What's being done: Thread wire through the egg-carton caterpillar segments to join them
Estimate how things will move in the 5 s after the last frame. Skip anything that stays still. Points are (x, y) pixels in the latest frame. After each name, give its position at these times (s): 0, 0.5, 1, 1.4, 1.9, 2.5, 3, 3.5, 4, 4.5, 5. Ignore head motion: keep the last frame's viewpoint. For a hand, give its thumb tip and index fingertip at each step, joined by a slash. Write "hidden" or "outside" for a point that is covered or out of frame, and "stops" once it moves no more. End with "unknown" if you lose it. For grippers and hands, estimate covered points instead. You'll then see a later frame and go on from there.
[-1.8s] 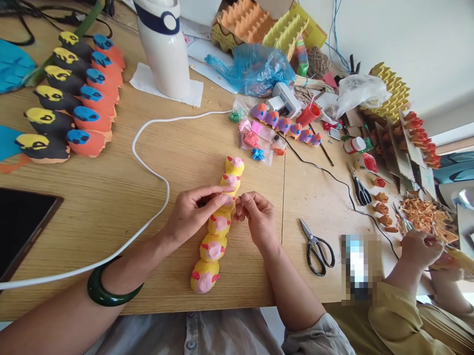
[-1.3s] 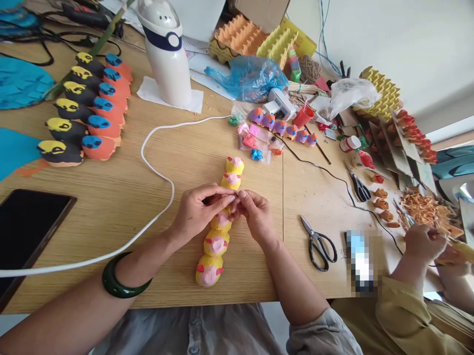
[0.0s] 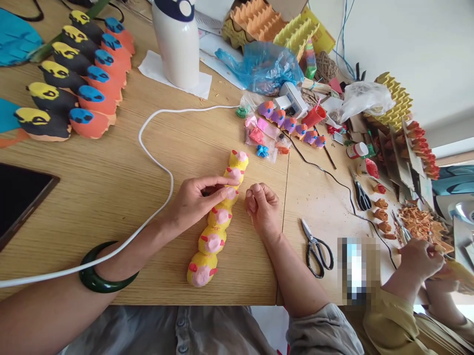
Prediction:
left hand: (235, 189)/(238, 185) (242, 199)/(243, 197) (237, 194)/(239, 193) (239, 199)/(241, 195) (235, 195)/(239, 194) (235, 194)/(236, 195) (237, 194)/(240, 188) (237, 195)/(241, 190) (237, 188)/(237, 190) (240, 188)/(239, 188) (240, 192)/(241, 194)
right hand: (253, 183)/(249, 196) (245, 190)/(244, 206) (244, 190)/(240, 198) (241, 190)/(239, 200) (243, 191)/(238, 204) (242, 190)/(239, 204) (242, 190)/(241, 199) (243, 190)/(242, 198) (243, 192)/(243, 195) (237, 198)/(238, 191) (242, 197)/(240, 193)

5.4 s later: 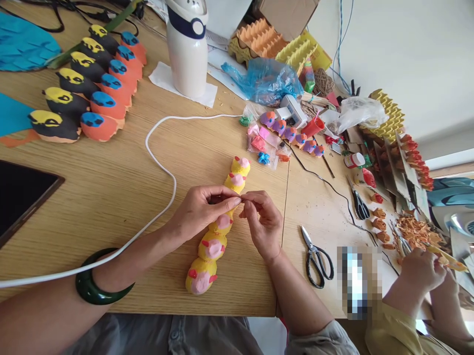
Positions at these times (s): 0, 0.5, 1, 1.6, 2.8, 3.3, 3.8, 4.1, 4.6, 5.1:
left hand: (241, 200)/(242, 202) (243, 199)/(240, 207) (241, 197)/(239, 205) (242, 196)/(235, 206) (243, 196)/(238, 202) (242, 194)/(235, 204) (243, 190)/(237, 206) (243, 195)/(236, 207) stops

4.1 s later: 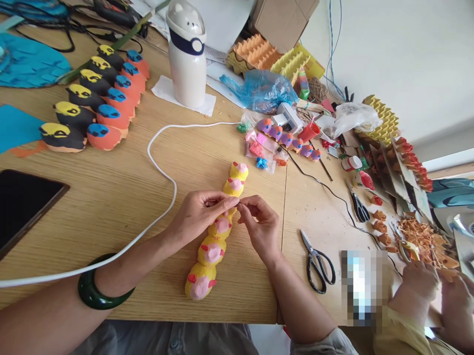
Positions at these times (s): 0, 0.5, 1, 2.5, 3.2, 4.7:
tiny black clay piece: (239, 202) (239, 201) (239, 201) (247, 170) (246, 170) (243, 169)
left hand: (240, 198)/(234, 211) (240, 199)/(237, 210) (239, 200)/(238, 203) (223, 180)/(226, 186) stops
right hand: (236, 205)/(235, 206) (238, 204)/(238, 205) (238, 202)/(240, 205) (247, 169)/(247, 172) (244, 168)/(247, 172) (257, 176)/(243, 171)

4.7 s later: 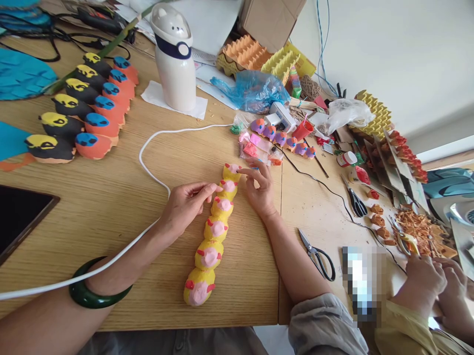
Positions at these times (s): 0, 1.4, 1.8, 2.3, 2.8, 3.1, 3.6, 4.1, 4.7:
black clay lump: hidden (199, 203) (209, 201) (224, 218) (210, 211) stops
left hand: (218, 184)/(221, 191) (226, 195)/(231, 192) (208, 174)/(229, 178) (216, 191)/(248, 188) (237, 207)/(235, 210) (239, 210)/(238, 208) stops
right hand: (252, 177)/(237, 173) (249, 198)/(240, 203) (242, 208)/(237, 203) (229, 221)/(227, 216) (239, 214)/(236, 212) (241, 214)/(237, 213) (239, 213)/(237, 213) (240, 213)/(237, 212) (236, 214)/(234, 214)

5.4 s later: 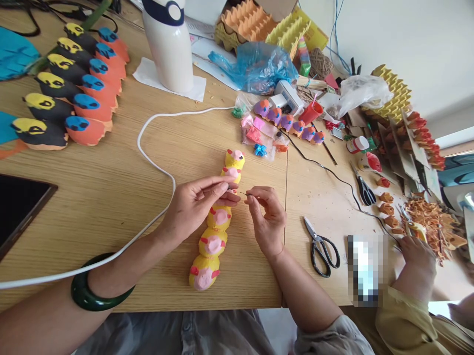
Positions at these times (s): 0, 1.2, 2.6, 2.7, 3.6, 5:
left hand: (234, 183)/(237, 179) (229, 178)/(233, 188) (237, 200)/(240, 202) (236, 197)/(237, 202) (235, 192)/(236, 205) (238, 196)/(240, 201)
right hand: (248, 197)/(245, 196) (254, 195)/(247, 197) (246, 199)/(237, 203) (246, 202)/(240, 196) (246, 201)/(240, 196) (242, 201)/(237, 213)

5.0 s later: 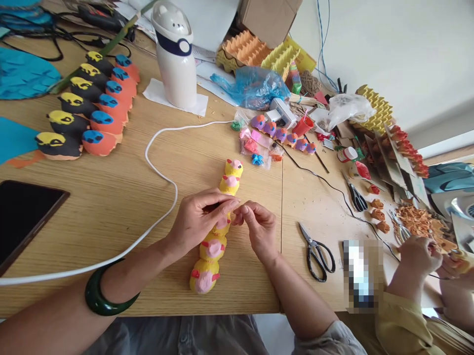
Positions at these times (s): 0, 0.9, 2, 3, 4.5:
left hand: (237, 202)/(239, 206) (242, 203)/(234, 218) (224, 187)/(230, 179) (229, 188)/(240, 196) (236, 200)/(241, 194)
right hand: (241, 206)/(236, 219) (238, 212)/(237, 210) (249, 195)/(247, 207) (245, 199)/(240, 216) (245, 202)/(237, 218)

